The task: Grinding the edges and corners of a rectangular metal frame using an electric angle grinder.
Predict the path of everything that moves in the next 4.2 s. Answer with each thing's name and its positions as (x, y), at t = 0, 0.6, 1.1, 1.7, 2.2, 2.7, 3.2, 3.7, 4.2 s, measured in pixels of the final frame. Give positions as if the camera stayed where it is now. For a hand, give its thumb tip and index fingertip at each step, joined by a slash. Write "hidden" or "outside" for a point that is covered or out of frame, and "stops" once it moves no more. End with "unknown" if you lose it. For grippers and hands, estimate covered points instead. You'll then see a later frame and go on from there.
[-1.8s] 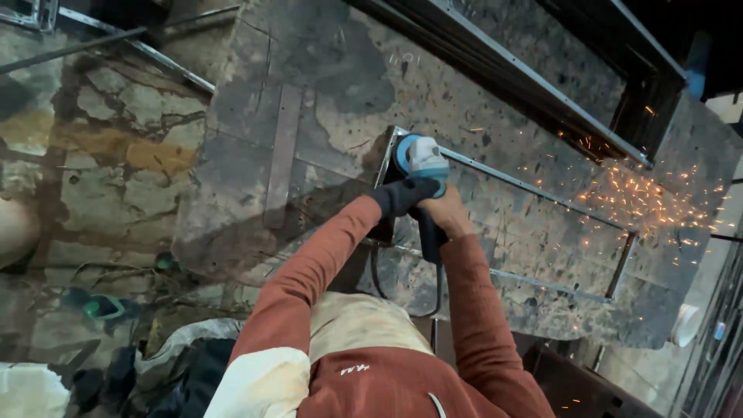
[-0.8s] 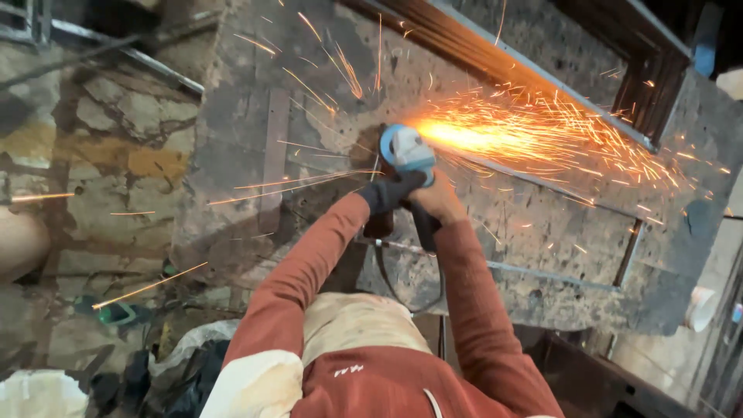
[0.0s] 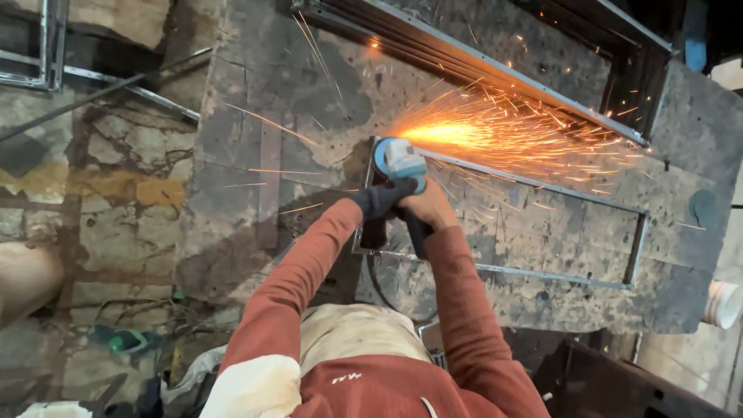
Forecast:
blue and silver electric angle grinder: (406, 180) (402, 172) (403, 169) (418, 229) (359, 219) (422, 224) (388, 223) (420, 220) (500, 239)
left hand: (414, 177)/(417, 187) (409, 170)/(411, 186) (409, 171)/(413, 175) (423, 240)/(424, 242) (365, 233)/(367, 234) (426, 237)/(424, 242) (392, 236)/(390, 234) (414, 234)/(410, 236) (490, 250)/(482, 248)
right hand: (397, 196)/(399, 175) (391, 186)/(392, 172) (395, 187)/(401, 169) (408, 252)/(415, 228) (357, 241)/(372, 214) (404, 237)/(422, 222) (384, 237)/(399, 217) (420, 238)/(436, 220) (510, 260)/(522, 240)

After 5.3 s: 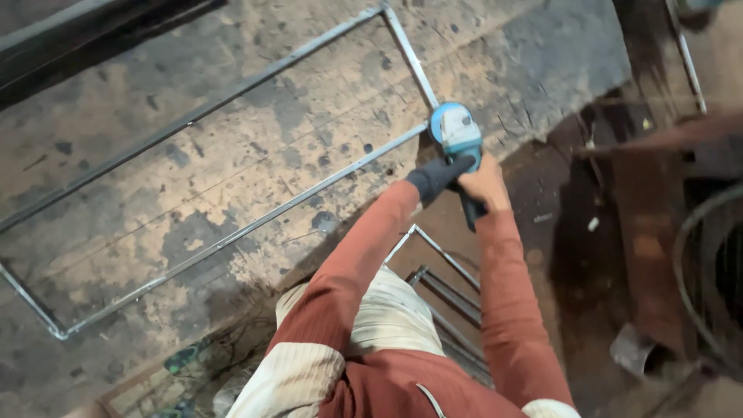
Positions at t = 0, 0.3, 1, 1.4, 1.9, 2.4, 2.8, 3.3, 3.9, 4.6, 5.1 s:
blue and silver electric angle grinder: (462, 151) (367, 138) (57, 156) (55, 157) (136, 127) (114, 122) (150, 113) (173, 82) outside outside (421, 85)
left hand: (470, 160)/(468, 160) (373, 151)/(383, 149) (61, 162)/(99, 146) (81, 152)/(114, 140) (138, 130)/(167, 124) (120, 125)/(155, 116) (148, 114)/(181, 107) (170, 94)/(203, 86) (308, 21)/(336, 29) outside (425, 85)/(432, 98)
right hand: (452, 172)/(473, 158) (357, 163)/(371, 131) (61, 178)/(56, 149) (45, 181)/(40, 148) (129, 151)/(130, 116) (101, 144)/(102, 108) (126, 135)/(127, 98) (168, 112)/(176, 71) (355, 12)/outside (339, 12)/outside (407, 99)/(428, 71)

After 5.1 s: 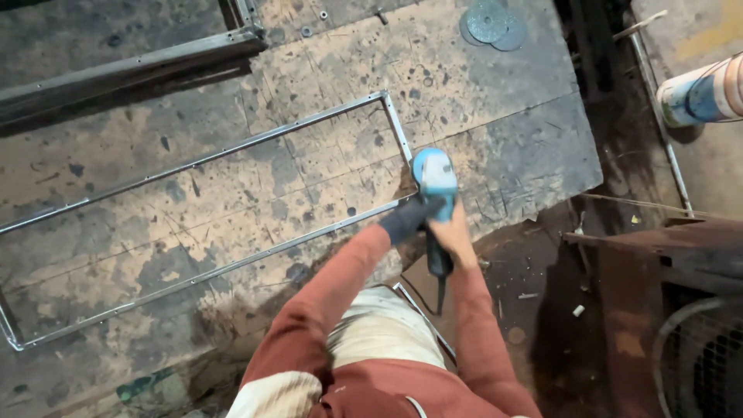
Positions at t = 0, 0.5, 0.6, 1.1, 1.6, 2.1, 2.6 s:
blue and silver electric angle grinder: (438, 199) (450, 242) (450, 242) (453, 236) stops
left hand: (441, 199)/(445, 207) (456, 251)/(451, 251) (455, 249)/(458, 249) (461, 246)/(462, 240) (466, 254)/(462, 245) (470, 255)/(473, 244) (470, 257)/(474, 250)
right hand: (427, 212)/(444, 189) (436, 256)/(451, 236) (436, 258)/(450, 238) (444, 259)/(453, 232) (444, 264)/(457, 230) (449, 262)/(451, 237) (449, 266)/(455, 243)

